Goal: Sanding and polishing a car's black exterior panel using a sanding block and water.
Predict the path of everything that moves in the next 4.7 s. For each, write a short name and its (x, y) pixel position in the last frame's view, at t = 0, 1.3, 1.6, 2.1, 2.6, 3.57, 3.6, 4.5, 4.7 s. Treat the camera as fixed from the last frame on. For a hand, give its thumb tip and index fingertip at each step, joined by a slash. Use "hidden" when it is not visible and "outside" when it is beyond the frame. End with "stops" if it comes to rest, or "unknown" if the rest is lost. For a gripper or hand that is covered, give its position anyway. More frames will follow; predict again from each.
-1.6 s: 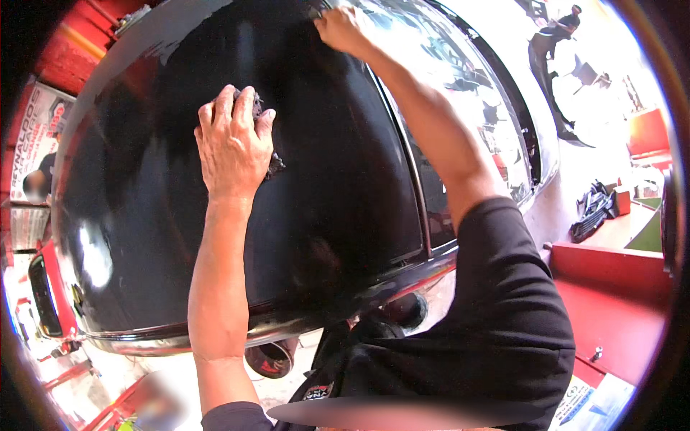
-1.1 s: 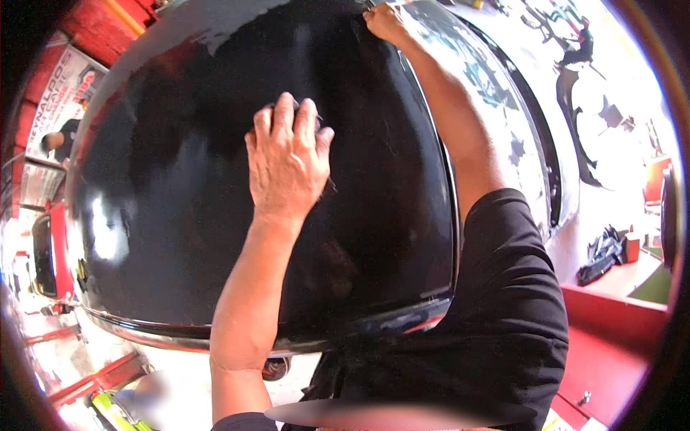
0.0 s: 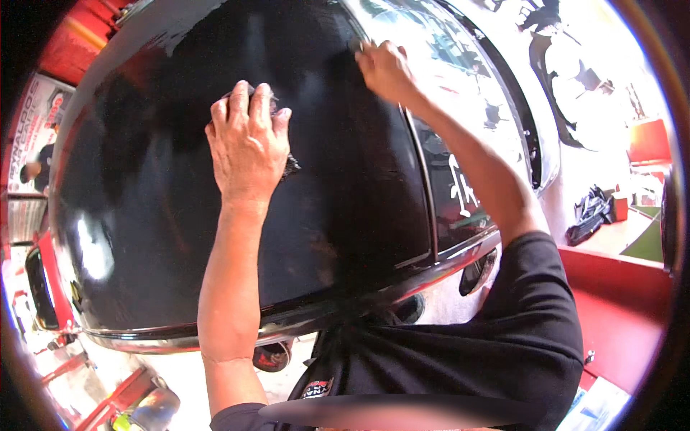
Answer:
purple-grey rag: (272, 116) (271, 118) (254, 125) (317, 83) (290, 105) (255, 107) (245, 111) (378, 182) (359, 123)
black sanding block: (362, 51) (355, 47) (337, 53) outside outside (346, 31) (340, 43) (455, 243) (452, 244)
left hand: (278, 116)/(258, 92) (279, 109)/(261, 85) (274, 115)/(255, 93) (317, 92)/(301, 66) (305, 101)/(286, 76) (273, 102)/(250, 76) (269, 104)/(245, 78) (396, 198)/(413, 179) (383, 131)/(396, 119)
right hand: (350, 52)/(356, 53) (348, 50)/(357, 50) (344, 58)/(352, 59) (373, 6)/(379, 10) (359, 3)/(366, 4) (340, 27)/(349, 30) (343, 41)/(352, 43) (441, 255)/(463, 235) (438, 261)/(461, 238)

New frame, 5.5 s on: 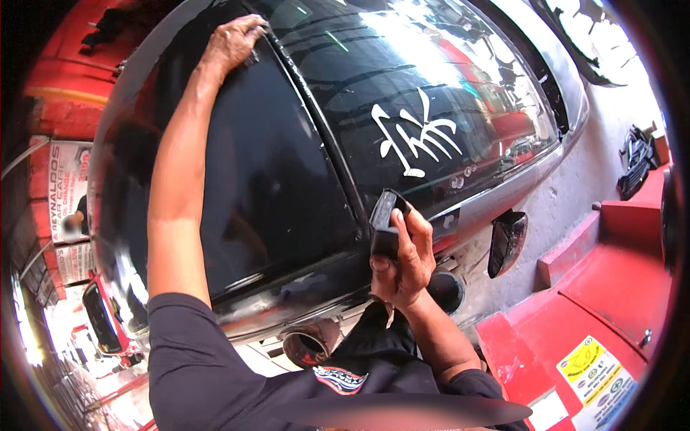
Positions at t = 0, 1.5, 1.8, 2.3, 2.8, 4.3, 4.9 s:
purple-grey rag: (252, 52) (141, 229) stops
black sanding block: (387, 224) (248, 207) (255, 147) (295, 124) (264, 59) (238, 20) (238, 10)
left hand: (265, 28)/(266, 21) (227, 189)/(225, 163) (281, 148)/(240, 111) (296, 136)/(296, 115) (272, 67)/(273, 53) (241, 24)/(239, 18) (238, 13)/(235, 8)
right hand: (374, 248)/(393, 209) (260, 242)/(262, 205) (318, 242)/(324, 213) (396, 221)/(401, 197) (393, 229)/(399, 205) (401, 237)/(405, 210) (403, 243)/(406, 217)

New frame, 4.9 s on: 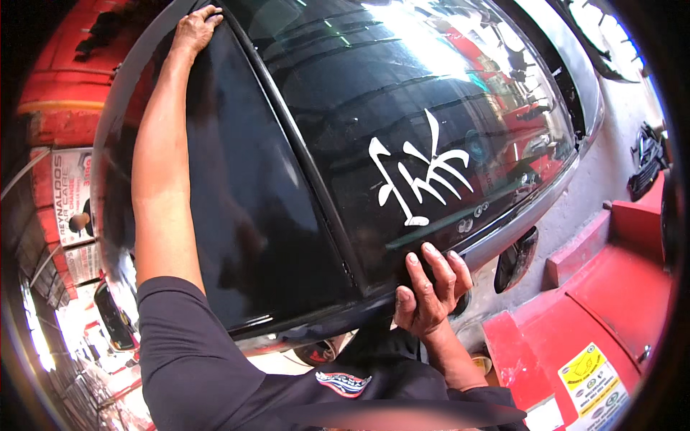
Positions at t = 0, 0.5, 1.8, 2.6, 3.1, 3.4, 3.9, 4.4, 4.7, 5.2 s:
black sanding block: (216, 14) (200, 13) (218, 20) (223, 36) (266, 72) (232, 51) (260, 69) (231, 60) (270, 86) (267, 76)
left hand: (215, 17)/(212, 11) (216, 14)/(212, 8) (224, 23)/(222, 14) (234, 44)/(234, 31) (255, 79)/(261, 61) (238, 62)/(240, 47) (255, 74)/(258, 57) (240, 69)/(243, 51) (266, 92)/(271, 73) (258, 82)/(264, 62)
right hand: (401, 288)/(406, 259) (405, 291)/(411, 261) (406, 290)/(412, 261) (405, 283)/(411, 253) stops

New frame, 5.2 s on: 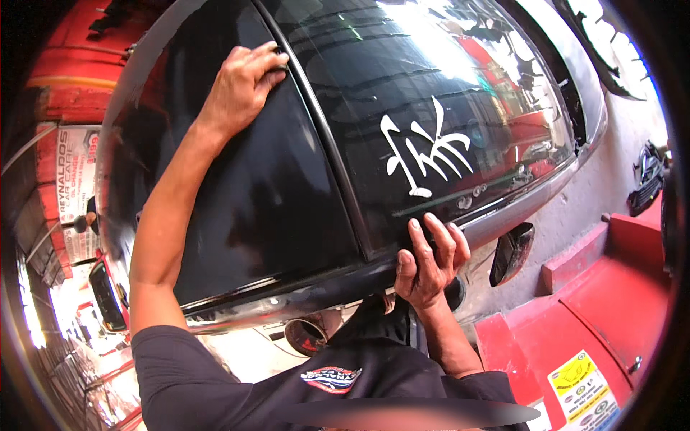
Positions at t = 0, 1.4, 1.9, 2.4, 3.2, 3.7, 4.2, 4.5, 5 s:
black sanding block: (279, 60) (228, 14) (262, 48) (261, 63) hidden hidden hidden (244, 68) (207, 38)
left hand: (271, 65)/(277, 48) (227, 20)/(226, 11) (258, 59)/(260, 42) (260, 71)/(262, 54) (216, 11)/(211, 6) (225, 3)/outside (221, 3)/outside (238, 68)/(241, 51) (210, 43)/(208, 30)
right hand: (403, 250)/(412, 224) (401, 262)/(409, 233) (406, 255)/(413, 227) (405, 252)/(413, 225) (406, 261)/(413, 234) (404, 266)/(410, 237) (404, 264)/(410, 236) (406, 259)/(413, 231) (407, 258)/(413, 230)

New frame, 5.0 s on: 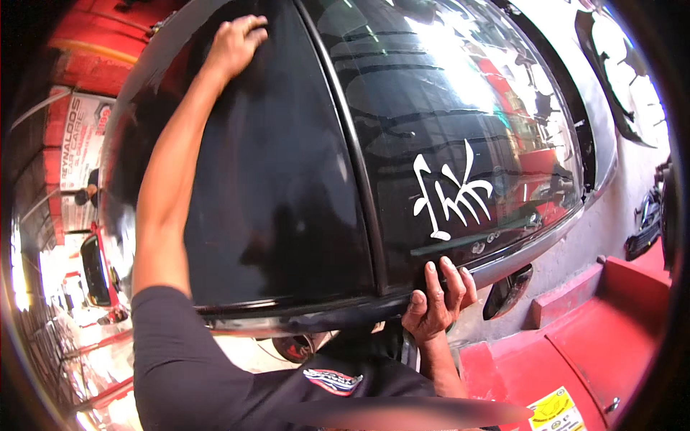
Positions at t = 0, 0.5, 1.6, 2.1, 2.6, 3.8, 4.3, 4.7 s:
black sanding block: (259, 28) hidden hidden (266, 21) (280, 48) (264, 63) (267, 82) (240, 17)
left hand: (261, 34)/(260, 20) (248, 13)/(244, 6) (266, 8)/(264, 2) (264, 25)/(266, 11) (277, 54)/(284, 38) (260, 58)/(266, 40) (258, 80)/(270, 59) (242, 17)/(242, 8)

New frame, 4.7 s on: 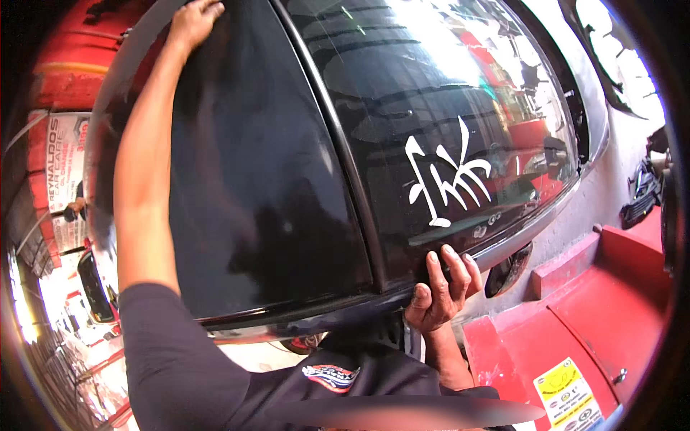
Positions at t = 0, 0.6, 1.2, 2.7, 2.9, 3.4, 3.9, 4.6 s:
purple-grey rag: hidden hidden hidden (132, 250) (129, 240) (145, 234) (155, 164) (156, 152)
black sanding block: (216, 6) hidden hidden (272, 138) (266, 139) (293, 124) (259, 211) (239, 18)
left hand: (218, 6)/outside (221, 3)/outside outside (188, 245)/(159, 224) (168, 225)/(139, 209) (176, 215)/(146, 197) (175, 144)/(160, 139) (187, 140)/(171, 128)
right hand: (422, 283)/(430, 253) (422, 284)/(430, 256) (424, 283)/(434, 254) (259, 162)/(263, 121) (260, 153)/(257, 119) (282, 136)/(289, 105) (272, 229)/(256, 202) (232, 28)/(230, 20)

